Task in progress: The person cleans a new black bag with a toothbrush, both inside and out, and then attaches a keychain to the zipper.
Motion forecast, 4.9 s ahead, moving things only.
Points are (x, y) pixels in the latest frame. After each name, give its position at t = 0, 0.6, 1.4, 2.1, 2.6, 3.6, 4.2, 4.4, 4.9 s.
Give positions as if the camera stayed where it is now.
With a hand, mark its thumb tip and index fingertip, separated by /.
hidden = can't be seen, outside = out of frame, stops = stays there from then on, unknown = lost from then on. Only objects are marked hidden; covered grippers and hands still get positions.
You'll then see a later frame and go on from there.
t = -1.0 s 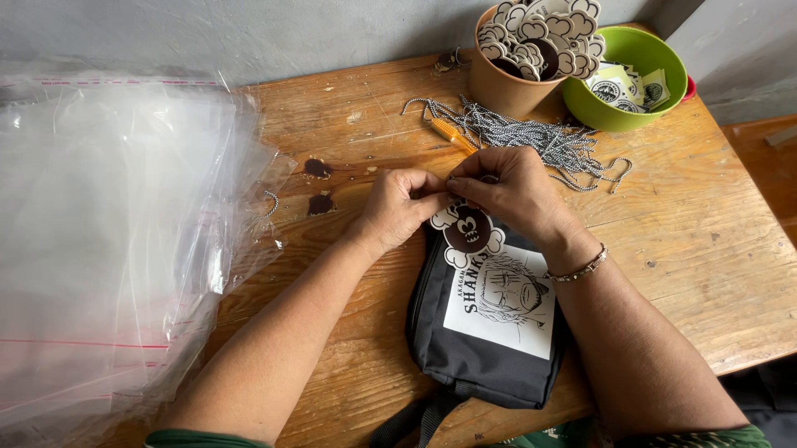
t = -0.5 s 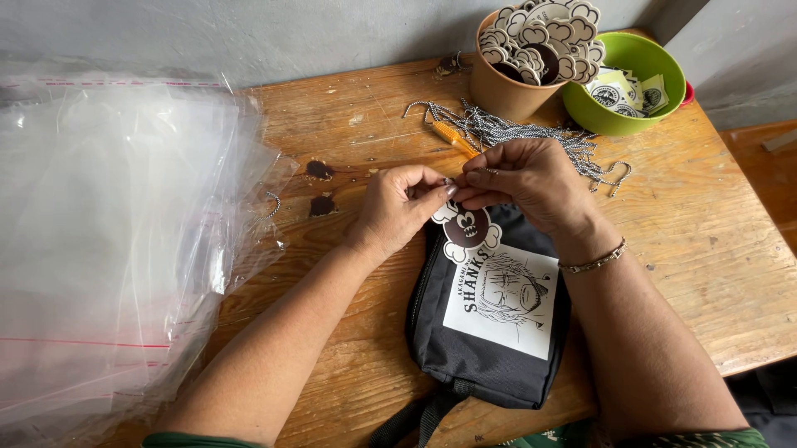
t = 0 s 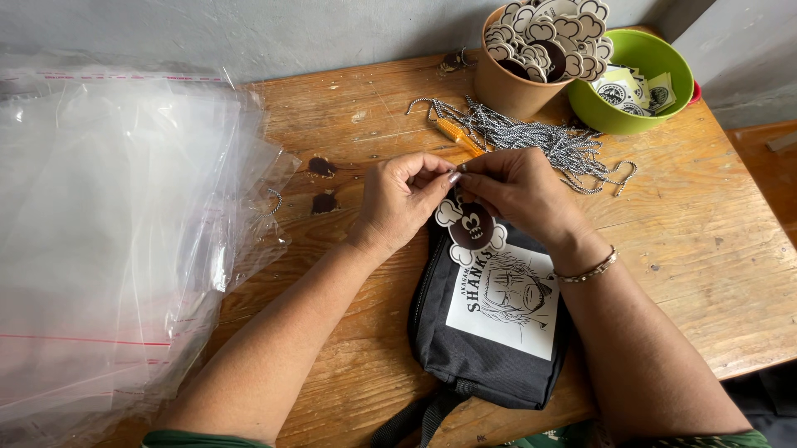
skull and crossbones keychain: (471, 227) (469, 232) (467, 231) (481, 219) (480, 224) (479, 225) (480, 219) (480, 218) (480, 211)
left hand: (453, 176)/(455, 168) (460, 175)/(458, 170) (457, 181)/(462, 177) (457, 198)/(456, 174) (464, 201)/(471, 175) (450, 178)/(454, 181) (461, 184)/(459, 171) (457, 182)/(456, 172) (456, 181)/(463, 171)
right hand: (457, 183)/(452, 183) (452, 197)/(458, 207) (460, 187)/(465, 208) (457, 191)/(458, 177) (464, 192)/(457, 187) (455, 178)/(457, 172) stops

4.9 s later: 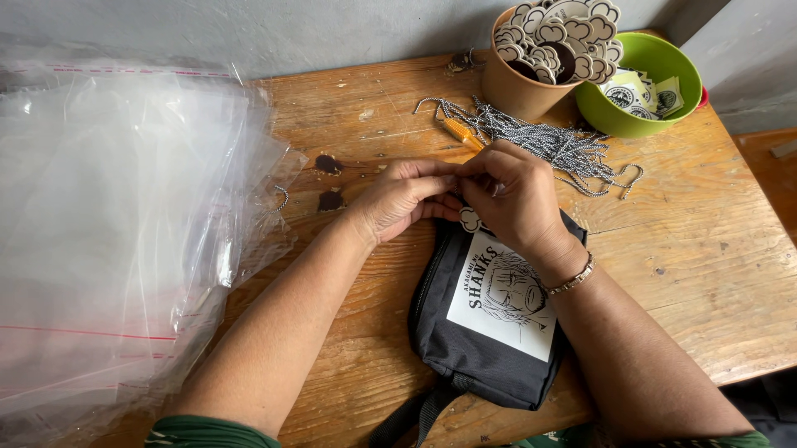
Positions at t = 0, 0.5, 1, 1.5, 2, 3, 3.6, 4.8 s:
left hand: (462, 181)/(470, 171) (458, 182)/(460, 170) (461, 185)/(462, 179) (461, 185)/(458, 181) (471, 186)/(469, 180) (465, 198)/(464, 193) (450, 190)/(452, 180) (461, 180)/(464, 178)
right hand: (465, 178)/(461, 173) (473, 178)/(467, 171) (461, 177)/(463, 172) (474, 193)/(478, 193) (461, 179)/(472, 195) (471, 176)/(475, 177) (456, 192)/(460, 185) (462, 183)/(464, 184)

